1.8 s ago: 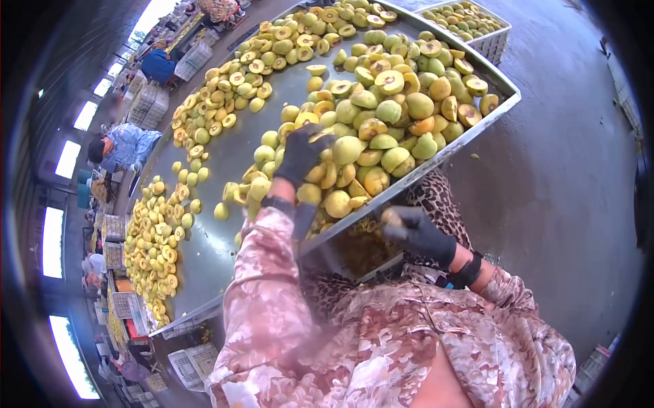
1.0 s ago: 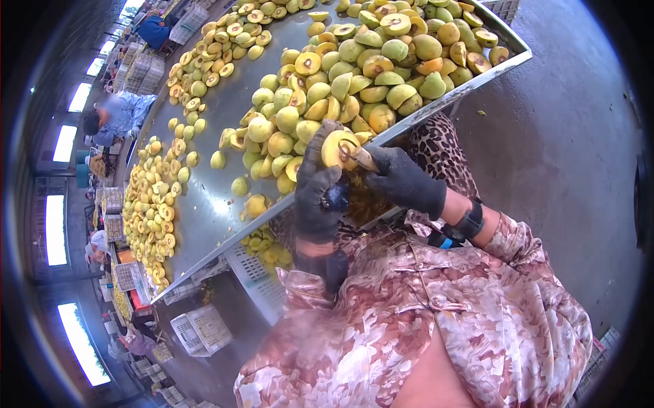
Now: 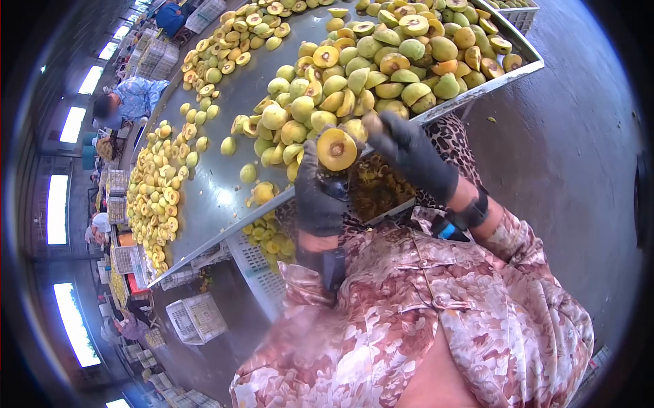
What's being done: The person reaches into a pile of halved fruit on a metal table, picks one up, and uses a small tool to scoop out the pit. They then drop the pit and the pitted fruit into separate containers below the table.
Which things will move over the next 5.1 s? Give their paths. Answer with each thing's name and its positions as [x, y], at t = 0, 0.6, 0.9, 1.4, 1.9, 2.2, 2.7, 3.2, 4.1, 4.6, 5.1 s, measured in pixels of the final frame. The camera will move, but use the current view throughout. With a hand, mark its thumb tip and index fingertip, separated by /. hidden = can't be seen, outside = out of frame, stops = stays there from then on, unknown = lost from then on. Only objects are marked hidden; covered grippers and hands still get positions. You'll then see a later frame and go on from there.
small pitting tool with wooden handle: [372, 123] [358, 147] [359, 149] [353, 143] [349, 154] [358, 161] [367, 189] [384, 196] [395, 119] [368, 125] [373, 132]
yellow peach half: [336, 149] [340, 143] [343, 142] [332, 139] [324, 147] [336, 148] [351, 186] hidden hidden hidden hidden
pale peach half with red center: hidden hidden hidden hidden hidden hidden hidden hidden [359, 91] [354, 117] [354, 126]
left hand: [334, 150]/[339, 131] [343, 144]/[338, 120] [324, 138]/[335, 122] [302, 128]/[321, 121] [290, 131]/[316, 131] [297, 131]/[328, 129] [328, 157]/[348, 165] [299, 119]/[287, 105] [338, 91]/[344, 80] [322, 118]/[345, 99] [311, 120]/[345, 108]
right hand: [364, 140]/[375, 137] [355, 163]/[360, 161] [355, 172]/[353, 165] [344, 160]/[347, 155] [343, 171]/[345, 165] [356, 173]/[349, 176] [367, 201]/[349, 203] [399, 203]/[399, 199] [396, 130]/[401, 131] [365, 137]/[361, 118] [368, 145]/[366, 125]

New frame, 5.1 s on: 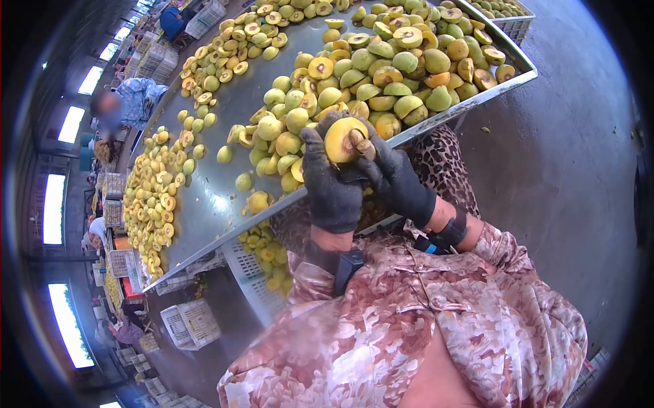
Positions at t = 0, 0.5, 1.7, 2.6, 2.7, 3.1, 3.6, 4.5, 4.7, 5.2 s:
small pitting tool with wooden handle: [364, 147] [358, 177] [371, 179] [362, 148] [359, 152] [363, 187] [365, 198] [326, 171] [338, 195] [347, 190]
pale peach half with red center: [345, 141] [343, 165] hidden hidden hidden hidden hidden hidden hidden hidden
golden peach half: [320, 68] [320, 68] [320, 68] [348, 138] [343, 142] [361, 169] hidden hidden hidden hidden
yellow peach half: hidden hidden hidden hidden hidden hidden hidden [306, 158] [321, 180] hidden
left hand: [304, 135]/[337, 122] [300, 143]/[340, 144] [303, 74]/[302, 54] [323, 134]/[339, 112] [319, 134]/[338, 115] [330, 145]/[357, 154] [247, 192]/[246, 182] [282, 164]/[296, 144] [283, 165]/[310, 172] [250, 138]/[248, 141]
right hand: [359, 159]/[358, 139] [355, 194]/[353, 187] [374, 192]/[373, 180] [358, 173]/[355, 158] [354, 175]/[349, 158] [346, 196]/[337, 181] [374, 200]/[378, 199] [317, 182]/[315, 180] [326, 210]/[328, 207] [348, 192]/[356, 191]

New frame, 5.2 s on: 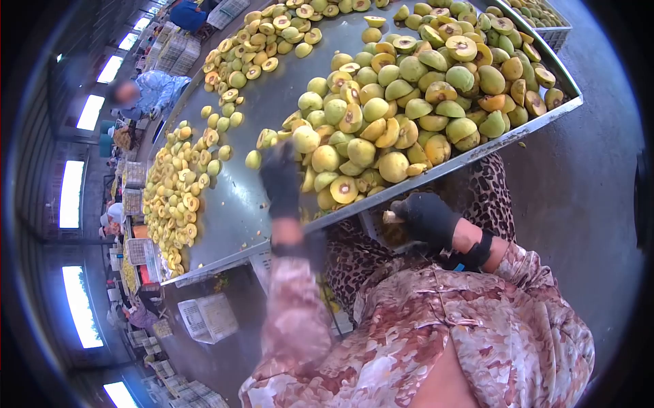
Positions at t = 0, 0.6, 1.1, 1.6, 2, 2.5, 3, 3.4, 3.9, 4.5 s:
small pitting tool with wooden handle: [391, 216] [382, 200] [391, 214] [388, 204] [380, 205] [393, 206] [406, 228] [409, 224] [411, 222] [414, 218]
yellow peach half: [325, 158] [325, 158] [325, 158] [324, 176] [362, 199] [383, 202] [402, 221] [396, 263] hidden hidden
left hand: [286, 152]/[283, 152] [319, 192]/[343, 165] [307, 204]/[285, 185] [301, 185]/[316, 161] [370, 207]/[351, 180] [398, 214]/[374, 184] [406, 228]/[392, 194] [367, 257]/[383, 249] [265, 221]/[257, 214] [274, 210]/[266, 191]
right hand: [393, 219]/[400, 218] [374, 219]/[379, 213] [387, 217]/[387, 220] [386, 220]/[380, 210] [372, 227]/[364, 215] [380, 216]/[374, 206] [393, 246]/[380, 223] [388, 289]/[353, 257] [419, 223]/[421, 219] [409, 230]/[416, 227]

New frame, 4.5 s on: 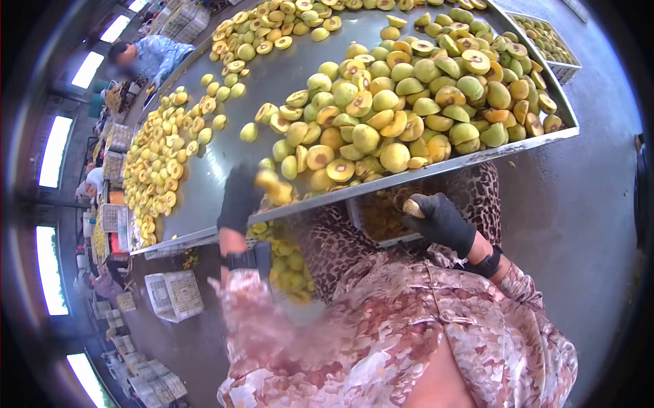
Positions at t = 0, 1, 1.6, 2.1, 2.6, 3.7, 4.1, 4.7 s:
small pitting tool with wooden handle: [411, 207] [369, 181] [382, 187] [407, 231] [393, 203] [391, 172] [380, 210] [372, 191]
blemished yellow peach half: [268, 182] [341, 166] [368, 175] [406, 224] hidden hidden hidden hidden
peach half with reddish pit: [320, 157] [320, 157] [320, 157] [320, 157] hidden [372, 195] [349, 183] [351, 189]
left hand: [266, 183]/[261, 162] [325, 171]/[341, 148] [340, 165]/[366, 151] [378, 188]/[409, 204] [264, 198]/[258, 190] [360, 198]/[364, 169] [334, 188]/[351, 160] [325, 184]/[346, 158]
right hand: [405, 218]/[412, 216] [370, 200]/[378, 192] [380, 206]/[381, 180] [402, 244]/[383, 229] [396, 226]/[398, 221] [384, 192]/[385, 178] [380, 225]/[376, 211] [364, 207]/[370, 197]

